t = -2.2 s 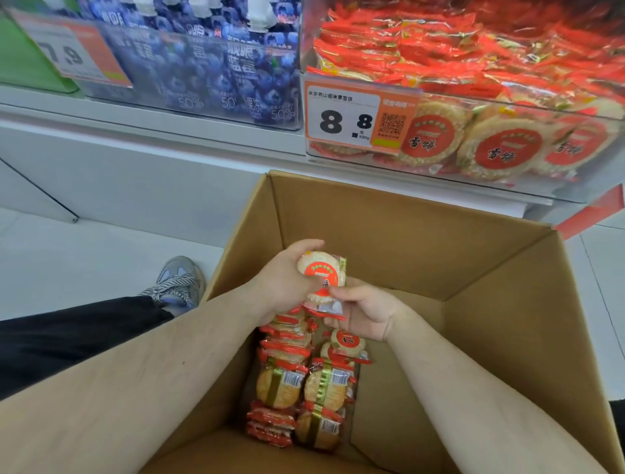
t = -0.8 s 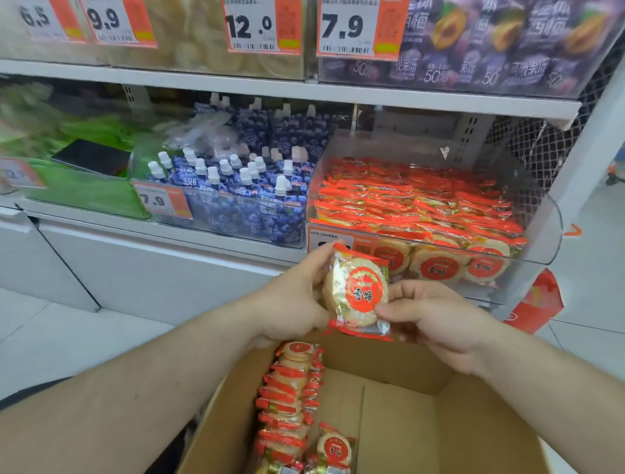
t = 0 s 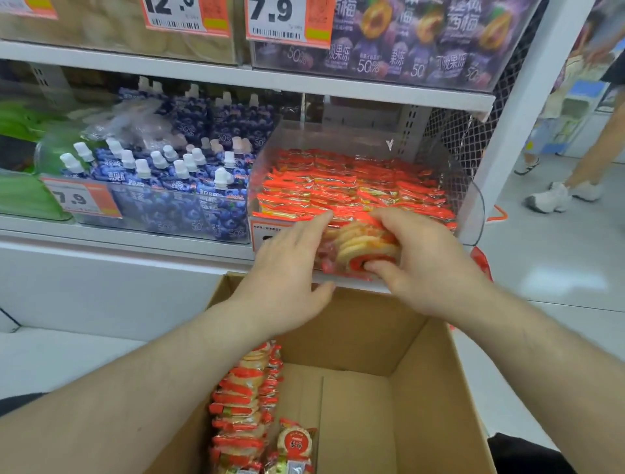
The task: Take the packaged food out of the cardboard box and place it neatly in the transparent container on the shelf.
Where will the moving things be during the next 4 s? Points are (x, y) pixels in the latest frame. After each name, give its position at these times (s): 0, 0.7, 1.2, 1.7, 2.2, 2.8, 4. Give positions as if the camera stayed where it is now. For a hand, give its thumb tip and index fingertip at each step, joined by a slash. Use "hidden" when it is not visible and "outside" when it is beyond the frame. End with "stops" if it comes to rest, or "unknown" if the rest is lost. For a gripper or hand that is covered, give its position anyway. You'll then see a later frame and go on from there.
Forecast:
stack of red rice cracker packets: (359, 248) (430, 234) (420, 252) hidden hidden hidden hidden
transparent bin of rice crackers: (359, 193) (359, 193) (359, 193) (360, 202) (365, 214) (355, 222) (355, 222)
red rice cracker packet: (248, 351) (248, 351) (248, 351) (248, 351) (248, 351) (248, 351) (232, 307)
left hand: (337, 284)/(334, 207) (323, 289)/(340, 225) (322, 286)/(340, 225) (272, 204)/(261, 232) (278, 228)/(281, 247) (274, 316)/(273, 315) (224, 313)/(219, 268)
right hand: (363, 265)/(362, 219) (439, 237)/(434, 211) (420, 258)/(431, 254) (383, 251)/(391, 233) (385, 262)/(398, 248) (282, 348)/(281, 350) (259, 336)/(262, 330)

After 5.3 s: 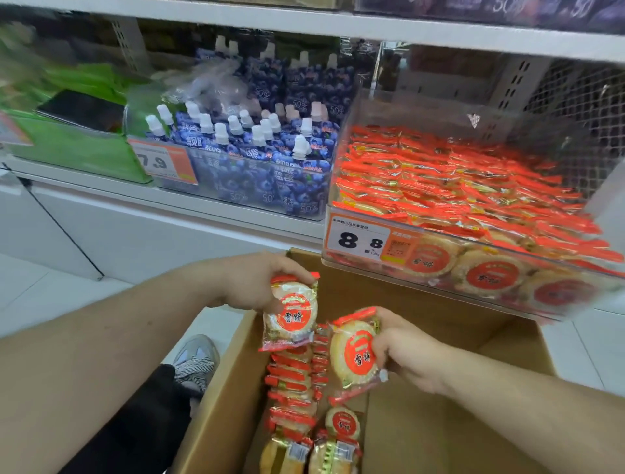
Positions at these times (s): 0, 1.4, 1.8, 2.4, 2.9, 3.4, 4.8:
red rice cracker packet: (292, 312) (395, 95) (380, 107) (370, 106) (371, 106) hidden hidden
red rice cracker packet: (355, 354) (392, 103) (379, 114) (372, 114) (373, 113) hidden (378, 107)
left hand: (284, 310)/(321, 281) (340, 161)/(335, 108) (344, 164)/(344, 109) (345, 167)/(350, 114) (343, 163)/(349, 110) (342, 163)/(345, 108) (298, 322)/(309, 311)
right hand: (377, 365)/(351, 332) (386, 111)/(411, 92) (375, 116)/(395, 116) (376, 120)/(382, 75) (377, 124)/(381, 69) (363, 127)/(361, 84) (323, 344)/(316, 343)

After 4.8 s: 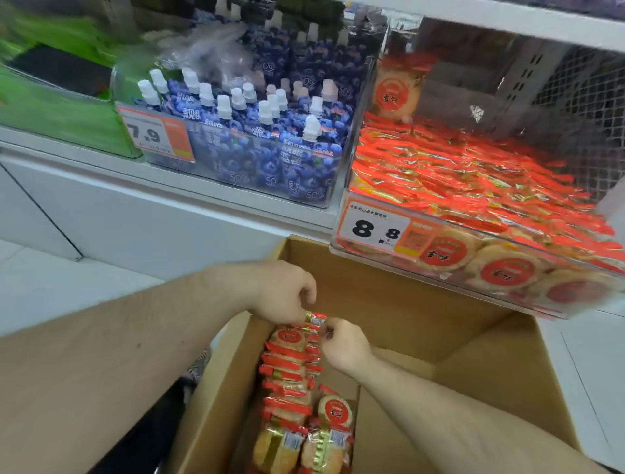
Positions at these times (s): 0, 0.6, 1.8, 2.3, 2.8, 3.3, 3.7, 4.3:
red rice cracker packet: (289, 338) (317, 319) (292, 288) (320, 283) (375, 265) (425, 228) (441, 98) (397, 91)
red rice cracker packet: hidden (284, 354) (288, 344) (415, 328) (441, 268) (452, 229) (445, 98) (396, 94)
left hand: (306, 314)/(316, 303) (310, 299)/(309, 275) (285, 276)/(321, 255) (327, 277)/(348, 248) (391, 214)/(406, 214) (437, 230)/(446, 176) (374, 154)/(365, 112) (368, 155)/(377, 125)
right hand: (325, 335)/(317, 333) (333, 325)/(321, 314) (295, 337)/(304, 321) (415, 336)/(386, 307) (447, 282)/(433, 235) (458, 252)/(444, 217) (439, 113)/(449, 106) (406, 99)/(406, 89)

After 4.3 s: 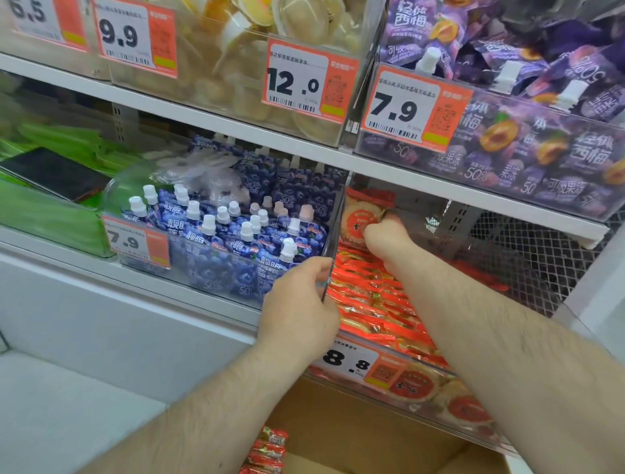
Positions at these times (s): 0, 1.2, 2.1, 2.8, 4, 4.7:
red rice cracker packet: hidden hidden outside (274, 457) (348, 462) (395, 294)
red rice cracker packet: hidden hidden hidden outside outside (402, 302)
left hand: (337, 288)/(345, 262) (315, 323)/(306, 316) (241, 456)/(255, 452) (276, 461)/(298, 411) outside/(380, 426) (372, 321)/(350, 253)
right hand: (370, 228)/(370, 217) (380, 279)/(394, 246) outside outside outside/(393, 444) (404, 313)/(406, 289)

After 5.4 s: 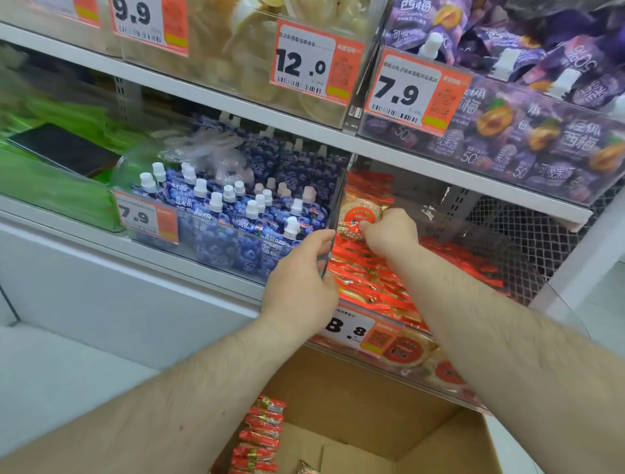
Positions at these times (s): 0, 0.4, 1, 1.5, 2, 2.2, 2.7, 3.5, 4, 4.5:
red rice cracker packet: outside outside outside outside (289, 431) (278, 420) (265, 424) (298, 418) (355, 417) (449, 280)
red rice cracker packet: outside outside outside outside outside outside outside (366, 473) (384, 417) (438, 282)
left hand: (330, 269)/(338, 227) (344, 265)/(341, 227) (312, 433)/(319, 431) (288, 433)/(295, 428) (309, 398)/(310, 384) (300, 396)/(294, 374) (264, 407)/(287, 389) (281, 416)/(318, 383) (336, 418)/(376, 342) (326, 278)/(340, 242)
right hand: (361, 218)/(375, 228) (365, 226)/(393, 219) (335, 443)/(334, 441) outside/(326, 473) (283, 449)/(280, 453) (261, 439)/(271, 432) outside outside/(358, 462) (388, 433)/(380, 380) (441, 288)/(434, 266)

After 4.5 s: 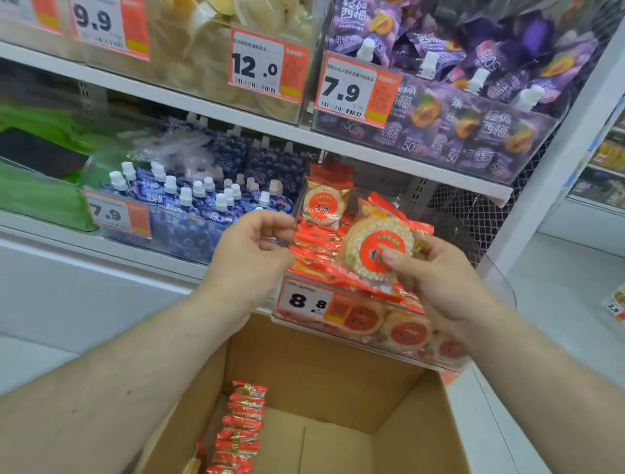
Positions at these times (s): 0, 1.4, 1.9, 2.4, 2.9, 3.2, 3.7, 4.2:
red rice cracker packet: (379, 251) (326, 217) stops
red rice cracker packet: outside outside outside outside (258, 425) (248, 417) (284, 395) (277, 389)
red rice cracker packet: outside outside outside outside outside outside outside (363, 420)
left hand: (287, 256)/(295, 223) (321, 321)/(311, 317) (272, 433)/(280, 423) (263, 424)/(268, 412) (267, 429)/(276, 402) (259, 420)/(264, 402) (265, 395)/(294, 386) (233, 402)/(287, 380)
right hand: (382, 256)/(380, 241) (344, 228)/(363, 206) outside outside (270, 469)/(254, 457) outside outside (402, 433)/(393, 434)

